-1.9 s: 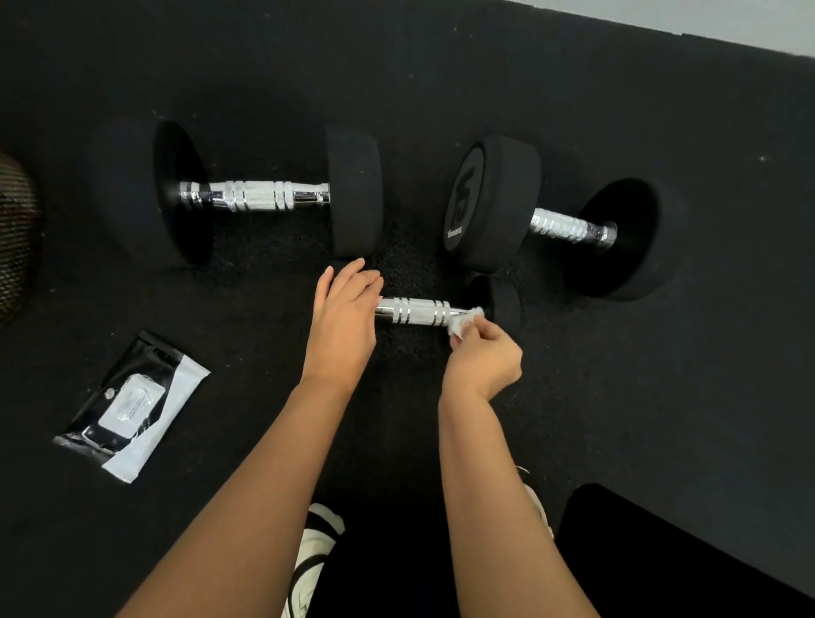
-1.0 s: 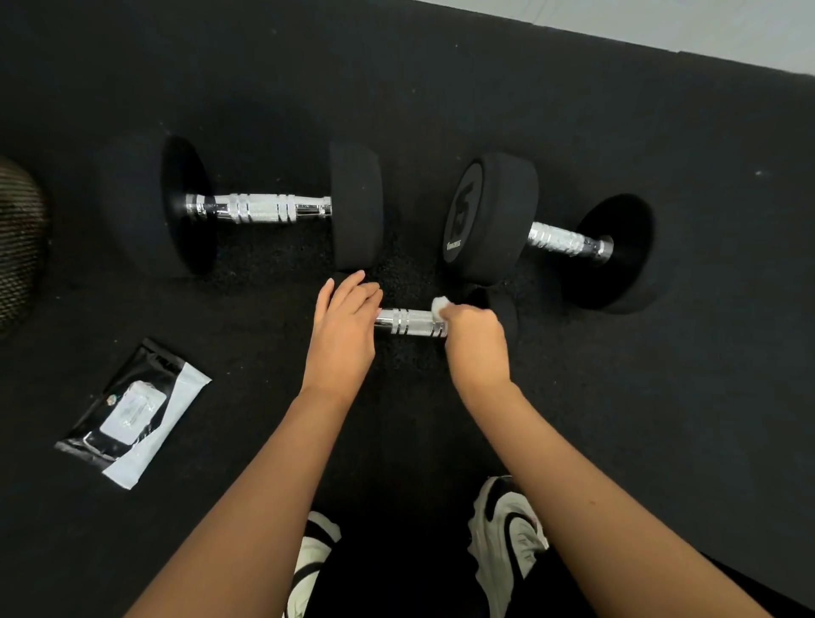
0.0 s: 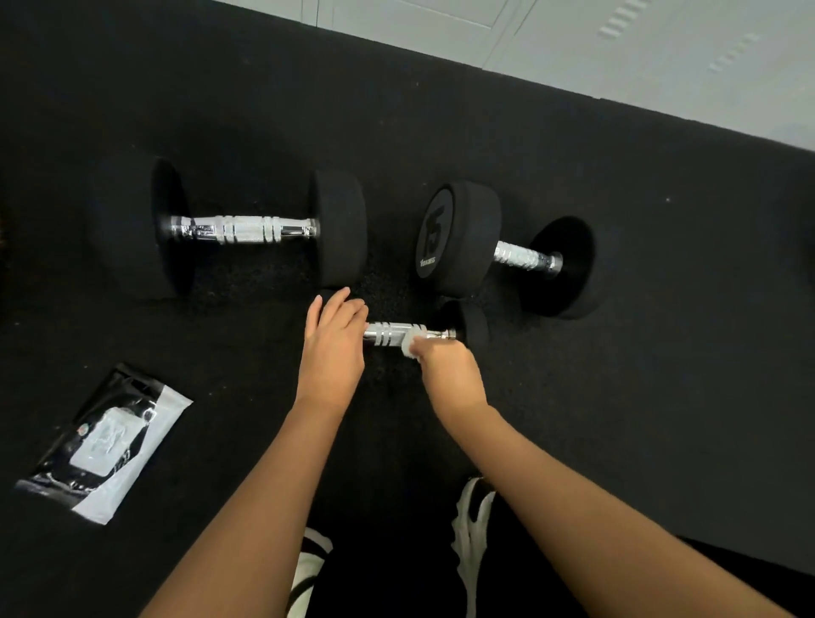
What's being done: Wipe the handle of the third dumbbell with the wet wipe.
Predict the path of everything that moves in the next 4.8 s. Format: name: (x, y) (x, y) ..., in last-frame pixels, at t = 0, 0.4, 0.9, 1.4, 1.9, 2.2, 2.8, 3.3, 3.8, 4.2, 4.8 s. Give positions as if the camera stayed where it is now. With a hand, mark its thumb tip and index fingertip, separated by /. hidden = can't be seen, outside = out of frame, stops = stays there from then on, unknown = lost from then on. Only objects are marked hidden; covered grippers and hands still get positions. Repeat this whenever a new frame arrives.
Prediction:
white wet wipe: (413, 343) (504, 360) (582, 213) (537, 222) (519, 239) (518, 236) (517, 235) (515, 235) (528, 250) (521, 249) (517, 240)
left hand: (352, 332)/(358, 308) (443, 280)/(439, 266) (578, 203)/(568, 198) (532, 212)/(540, 201) (506, 268)/(512, 251) (508, 246)/(509, 236) (514, 245)/(507, 237) (506, 246)/(500, 236) (510, 281)/(517, 256) (502, 289)/(511, 260) (503, 262)/(507, 244)
right hand: (417, 353)/(406, 362) (513, 341)/(497, 351) (594, 206)/(590, 198) (606, 194)/(596, 195) (592, 216)/(583, 214) (594, 214)/(586, 212) (589, 220)/(583, 214) stops

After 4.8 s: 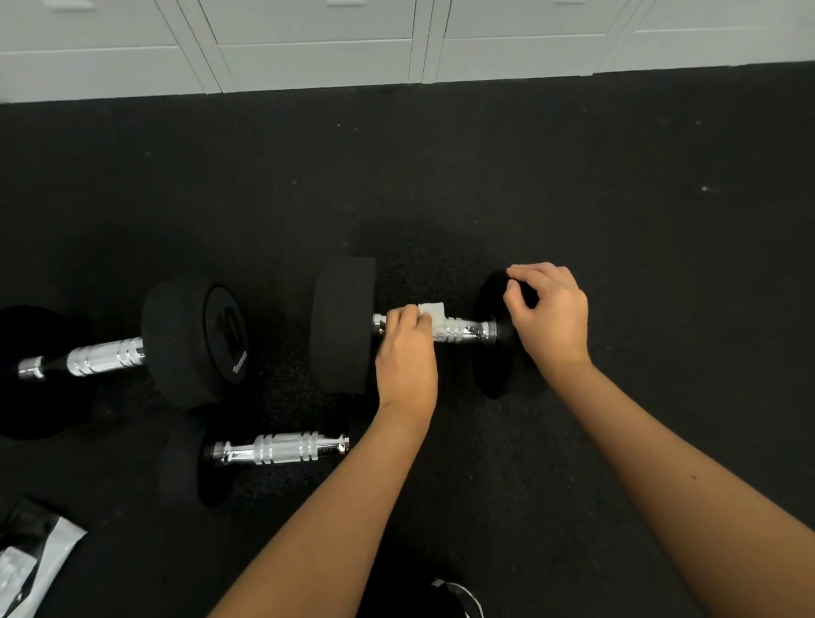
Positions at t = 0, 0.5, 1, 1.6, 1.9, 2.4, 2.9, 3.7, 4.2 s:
white wet wipe: (432, 312) (426, 371) (404, 339) (398, 343) (401, 343) (405, 338) hidden hidden (397, 316)
left hand: (413, 344)/(421, 318) (421, 373)/(421, 367) (413, 336)/(403, 333) (401, 335)/(397, 335) (399, 341)/(397, 336) (407, 330)/(400, 330) (413, 296)/(420, 292) (378, 310)/(383, 321) (382, 288)/(384, 304)

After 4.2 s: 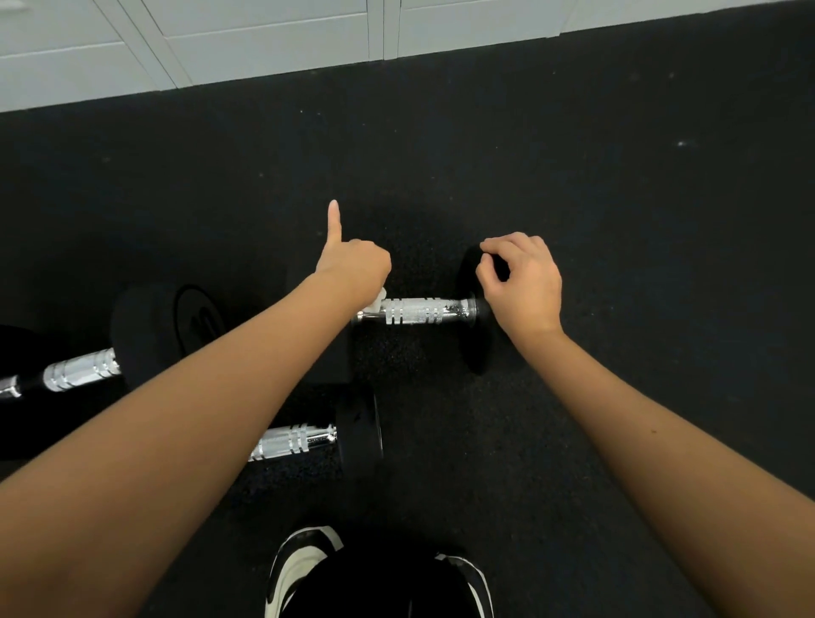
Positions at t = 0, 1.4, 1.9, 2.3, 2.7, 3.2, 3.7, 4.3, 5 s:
white wet wipe: (374, 301) (399, 300) (397, 303) (411, 296) (413, 295) (445, 294) (433, 306) (394, 298) (406, 317)
left hand: (356, 274)/(360, 290) (399, 298)/(401, 287) (384, 287)/(391, 285) (401, 288)/(408, 279) (404, 289)/(408, 286) (427, 295)/(437, 285) (409, 339)/(422, 320) (397, 334)/(399, 320) (404, 324)/(406, 321)

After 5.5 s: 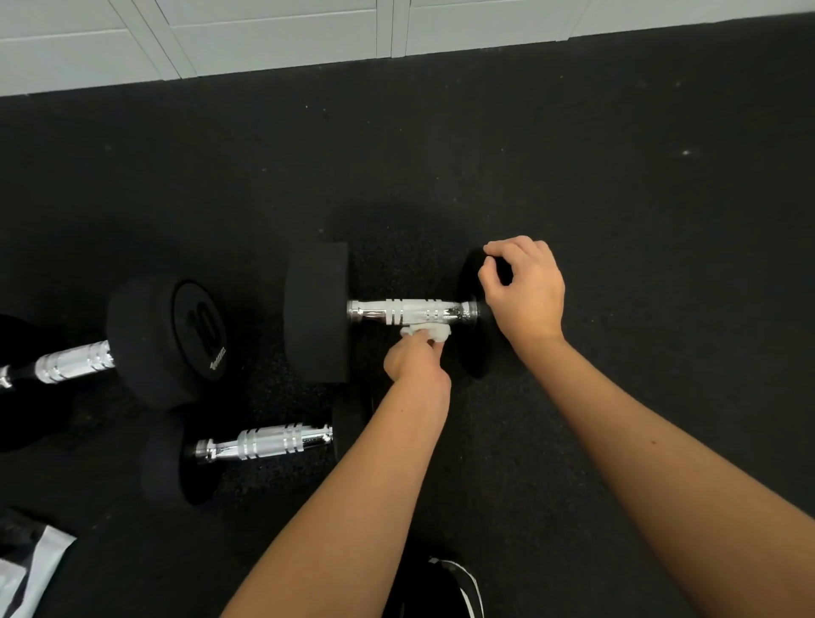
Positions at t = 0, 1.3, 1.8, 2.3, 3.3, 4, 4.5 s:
white wet wipe: (427, 331) (402, 331) (394, 332) (434, 275) (423, 293) (434, 299) (441, 297)
left hand: (419, 331)/(409, 324) (406, 336)/(394, 325) (401, 337)/(390, 329) (421, 280)/(427, 265) (347, 256)/(342, 242) stops
right hand: (491, 257)/(486, 251) (490, 258)/(485, 252) (491, 256)/(488, 249) (442, 261)/(421, 257) (449, 310)/(438, 302) (452, 283)/(445, 292) (456, 277)/(449, 286)

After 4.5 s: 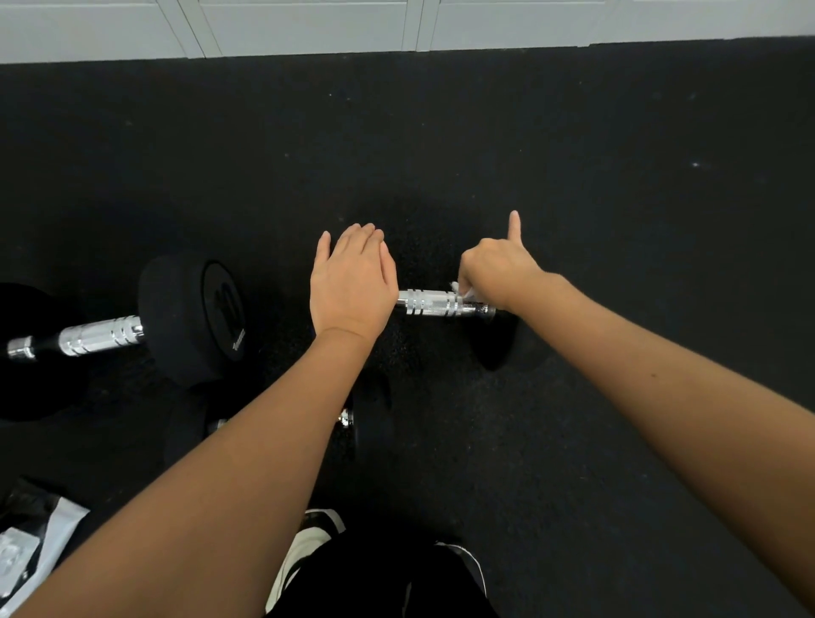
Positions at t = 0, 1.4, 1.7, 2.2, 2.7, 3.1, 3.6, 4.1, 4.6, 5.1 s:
white wet wipe: (461, 291) (461, 287) (466, 294) (460, 285) (473, 299) (467, 315) (456, 296) (465, 282) (456, 280) (469, 322)
right hand: (477, 272)/(469, 280) (485, 281)/(489, 304) (494, 290)/(496, 315) (484, 290)/(477, 306) (493, 307)/(485, 321) (492, 324)/(470, 324) (494, 340)/(483, 347) (493, 284)/(478, 292) (480, 289)/(478, 311) (488, 336)/(478, 335)

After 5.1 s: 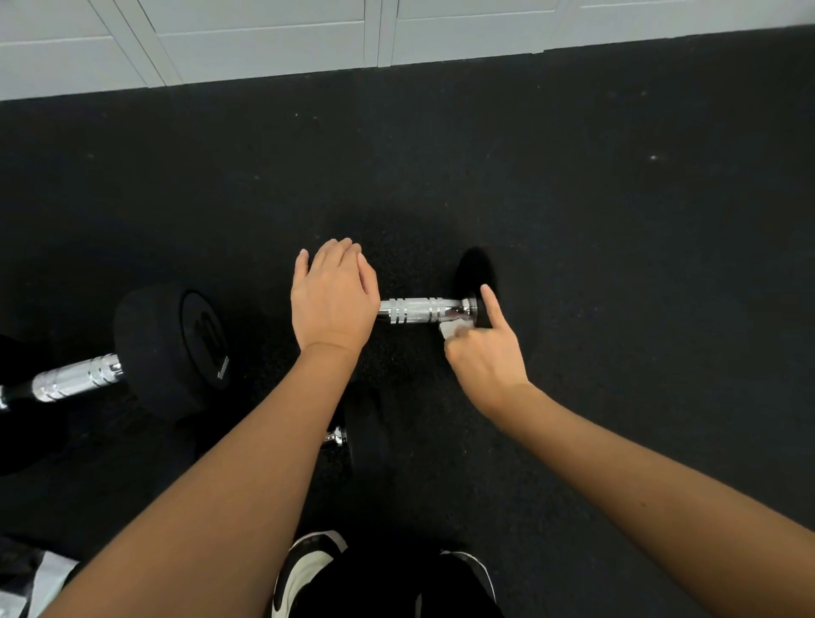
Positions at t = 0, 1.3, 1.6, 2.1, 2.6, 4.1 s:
white wet wipe: (453, 329) (437, 327) (436, 329) (447, 328) (438, 326) (439, 271)
right hand: (473, 341)/(463, 341) (433, 337)/(442, 321) (431, 338)/(440, 323) (439, 335)/(447, 316) (429, 327)/(435, 308) (459, 301)/(443, 267)

